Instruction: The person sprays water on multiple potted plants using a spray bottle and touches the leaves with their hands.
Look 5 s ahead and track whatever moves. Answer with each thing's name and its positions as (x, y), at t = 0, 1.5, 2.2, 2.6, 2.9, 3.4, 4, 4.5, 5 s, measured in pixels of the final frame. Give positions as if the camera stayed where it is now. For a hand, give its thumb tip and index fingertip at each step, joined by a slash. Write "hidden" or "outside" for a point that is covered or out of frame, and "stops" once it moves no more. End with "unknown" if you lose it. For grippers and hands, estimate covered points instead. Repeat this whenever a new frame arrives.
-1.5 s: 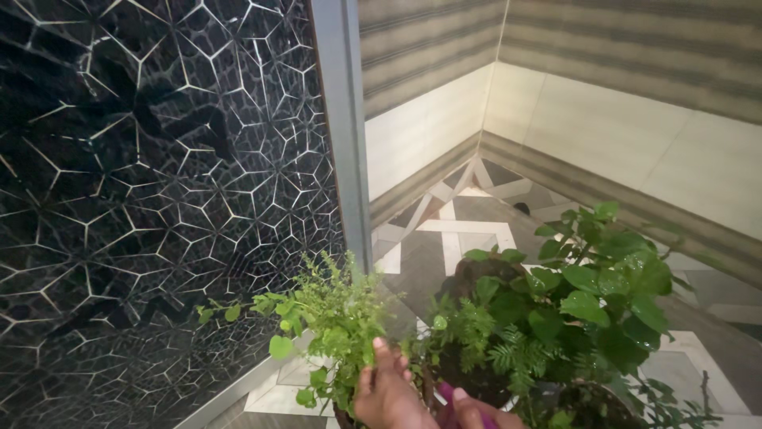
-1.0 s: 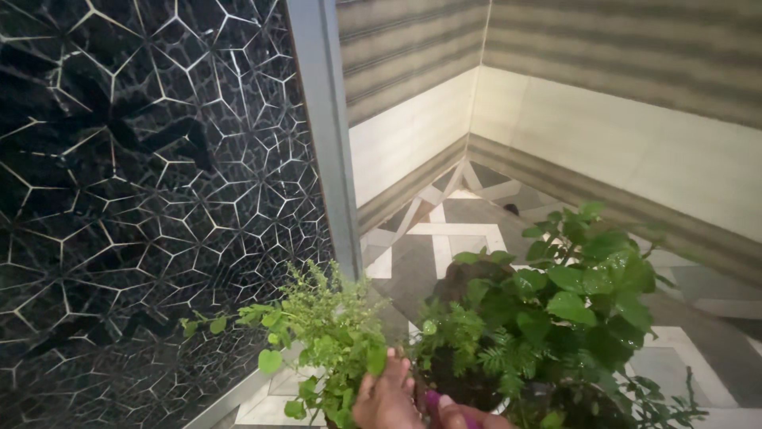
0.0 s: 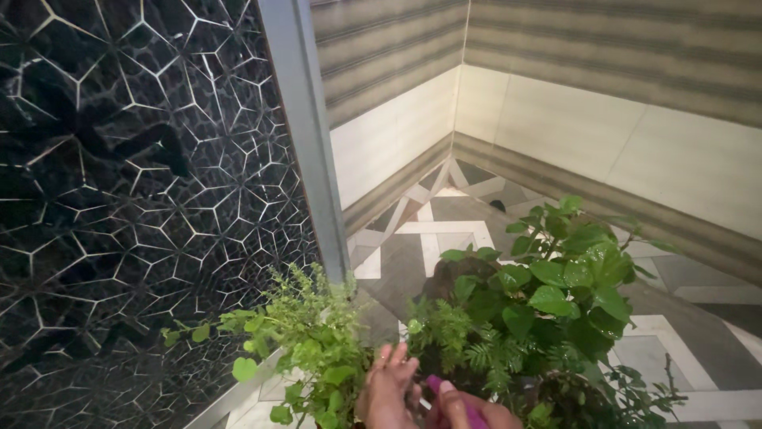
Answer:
pink spray bottle: (455, 408) (451, 411) (454, 407) (454, 408) (456, 409) (457, 412) (492, 407) (476, 401) (450, 402)
left hand: (397, 357)/(390, 356) (370, 335)/(384, 341) (378, 341)/(406, 331) (381, 341)/(408, 333) (383, 343)/(406, 335) (378, 341)/(404, 335) (416, 345)/(423, 346) (384, 332)/(397, 327) (298, 379)/(308, 374)
right hand: (447, 383)/(445, 400) (448, 392)/(444, 409) (449, 390)/(448, 401) (451, 393)/(450, 399) (452, 388)/(452, 397) (451, 401)/(456, 403) (471, 380)/(467, 416) (449, 379)/(451, 393) (433, 374)/(427, 381)

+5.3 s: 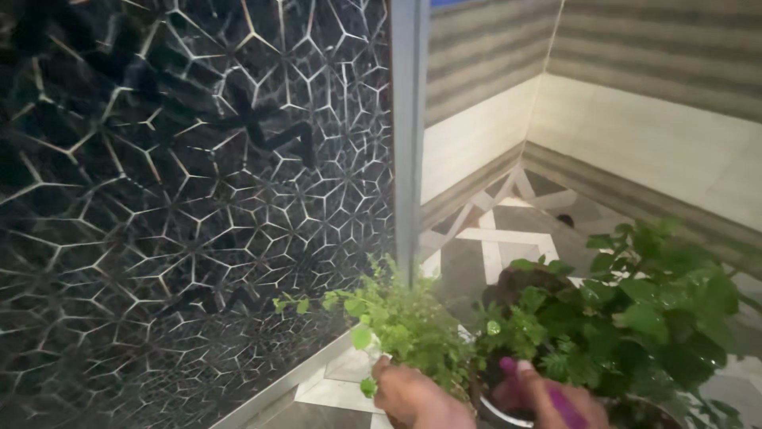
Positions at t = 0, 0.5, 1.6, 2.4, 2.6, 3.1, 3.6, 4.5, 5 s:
pink spray bottle: (538, 396) (564, 422) outside (655, 416) (626, 415) (570, 401) (573, 398) (570, 405) (577, 406)
left hand: (397, 362)/(406, 363) (429, 359)/(439, 365) (510, 356)/(513, 366) outside/(598, 386) outside/(590, 374) (602, 386)/(586, 364) (595, 374)/(599, 369) (566, 357)/(582, 402) (578, 364)/(593, 400)
right hand: (520, 364)/(511, 392) (543, 419)/(545, 404) outside/(727, 418) (630, 391)/(644, 378) (592, 394)/(610, 377) (635, 393)/(650, 368) (669, 403)/(726, 382) (675, 398)/(713, 410) (673, 400)/(715, 410)

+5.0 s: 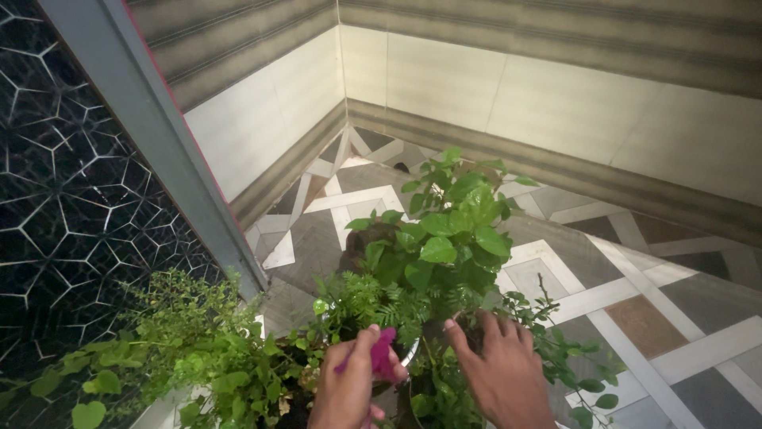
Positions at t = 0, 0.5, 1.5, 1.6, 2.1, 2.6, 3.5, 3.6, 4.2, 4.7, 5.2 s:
pink spray bottle: (376, 367) (375, 372) (366, 364) (366, 365) (367, 367) (368, 369) (370, 365) (369, 368) (381, 392) (357, 383) (357, 393)
left hand: (370, 326)/(393, 353) (361, 329)/(384, 373) (365, 329)/(383, 360) (366, 328)/(383, 355) (366, 329)/(383, 364) (366, 331)/(385, 352) (371, 328)/(387, 361) (370, 326)/(386, 363) (417, 329)/(390, 348) (391, 325)/(394, 323) (369, 298)/(384, 336)
right hand: (451, 325)/(489, 315) (449, 329)/(488, 314) (436, 342)/(470, 301) (438, 345)/(469, 298) (444, 351)/(465, 299) (443, 353)/(465, 302) (446, 351)/(469, 309) (447, 351)/(469, 310) (456, 386)/(484, 332) (462, 336)/(499, 277) (468, 327)/(503, 263)

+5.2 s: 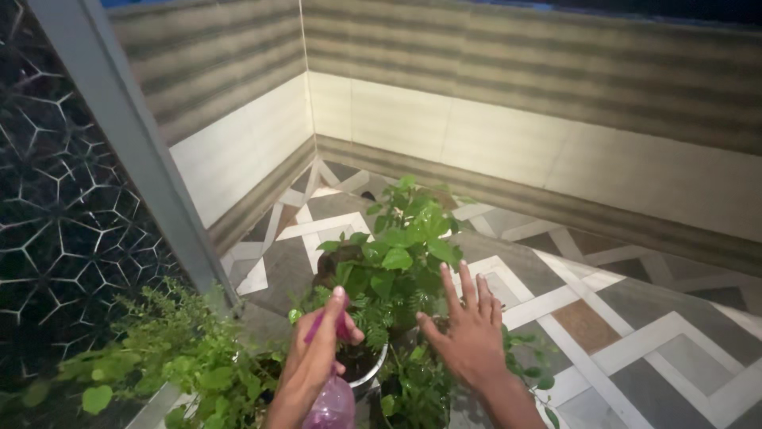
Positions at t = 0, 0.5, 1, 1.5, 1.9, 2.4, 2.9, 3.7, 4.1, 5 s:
pink spray bottle: (330, 377) (342, 369) (343, 360) (336, 350) (366, 345) (375, 336) (429, 331) (436, 344) (432, 351) (406, 363)
left hand: (337, 294)/(351, 329) (334, 294)/(352, 340) (345, 305)/(360, 336) (341, 301)/(355, 329) (355, 311)/(365, 306) (406, 343)/(376, 291) (360, 314)/(322, 277) (361, 344)/(336, 300) (356, 347)/(332, 302) (330, 364)/(295, 318)
right hand: (421, 316)/(446, 261) (417, 316)/(438, 261) (415, 322)/(434, 268) (383, 346)/(408, 284) (351, 388)/(367, 316) (363, 335)/(374, 306) (429, 309)/(426, 294) (430, 321)/(433, 316) (421, 327)/(420, 318) (385, 356)/(390, 353)

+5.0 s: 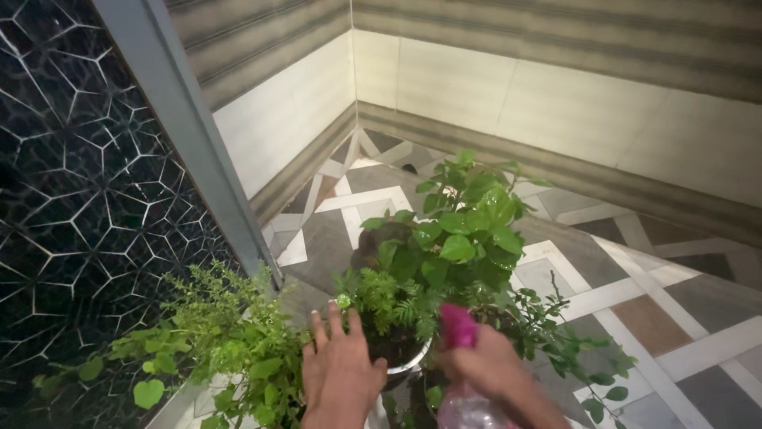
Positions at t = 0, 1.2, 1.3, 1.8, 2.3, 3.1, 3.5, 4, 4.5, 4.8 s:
pink spray bottle: (466, 372) (488, 376) (484, 374) (481, 372) (468, 374) (468, 372) (465, 372) (466, 371) (479, 370) (466, 375)
left hand: (382, 364)/(345, 308) (403, 374)/(382, 317) (403, 375)/(383, 318) (401, 374)/(381, 320) (399, 377)/(380, 323) (396, 378)/(377, 324) (397, 378)/(378, 326) (398, 377)/(379, 327) (396, 373)/(376, 319) (394, 375)/(374, 323)
right hand: (443, 361)/(447, 357) (478, 360)/(480, 337) (476, 360)/(479, 341) (472, 358)/(475, 340) (464, 366)/(467, 343) (468, 365)/(465, 343) (464, 361)/(467, 343) (466, 364)/(473, 344) (473, 357)/(477, 334) (464, 367)/(465, 351)

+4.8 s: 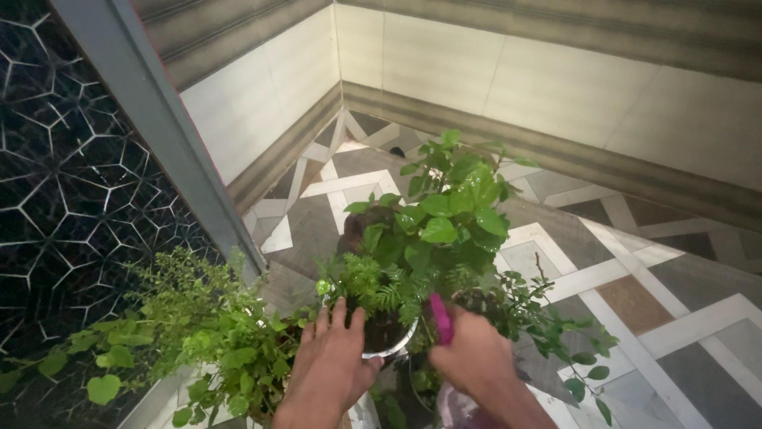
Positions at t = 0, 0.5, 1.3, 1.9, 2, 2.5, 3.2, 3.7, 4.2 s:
pink spray bottle: (450, 360) (414, 359) (401, 370) (387, 373) (387, 372) (373, 368) (330, 357) (317, 358) (273, 374)
left hand: (376, 364)/(355, 310) (373, 368)/(350, 314) (370, 373)/(345, 318) (372, 374)/(344, 319) (369, 374)/(345, 319) (351, 344)/(349, 301) (305, 337)/(298, 289) (282, 342)/(270, 291) (220, 332)/(189, 341)
right hand: (448, 353)/(450, 336) (418, 372)/(422, 352) (408, 392)/(409, 370) (399, 399)/(396, 369) (398, 398)/(397, 372) (367, 376)/(371, 347) (291, 367)/(309, 324) (273, 370)/(292, 309) (237, 415)/(269, 329)

